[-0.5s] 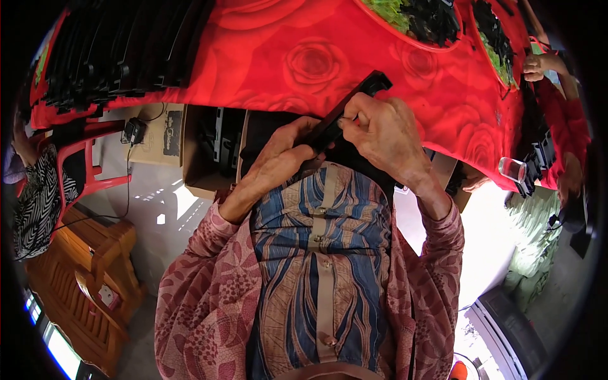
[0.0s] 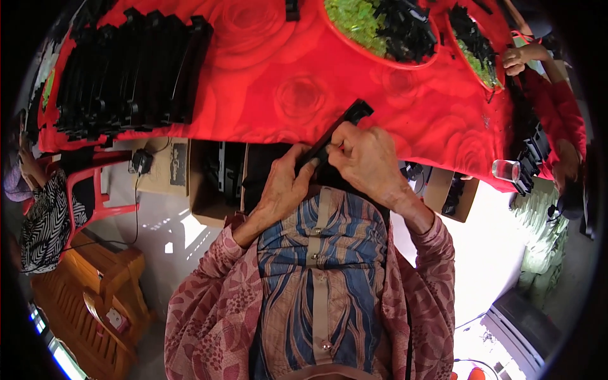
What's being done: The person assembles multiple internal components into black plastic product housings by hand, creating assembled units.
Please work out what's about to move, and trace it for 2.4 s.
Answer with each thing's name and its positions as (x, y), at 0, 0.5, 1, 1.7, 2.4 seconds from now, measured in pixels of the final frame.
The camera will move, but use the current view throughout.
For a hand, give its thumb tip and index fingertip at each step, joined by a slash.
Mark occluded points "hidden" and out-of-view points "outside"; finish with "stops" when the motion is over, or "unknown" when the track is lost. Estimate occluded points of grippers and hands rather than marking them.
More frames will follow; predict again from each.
right hand: (334, 148)/(343, 146) (330, 150)/(337, 151) (331, 150)/(337, 151) (335, 148)/(342, 149) (343, 161)/(344, 160)

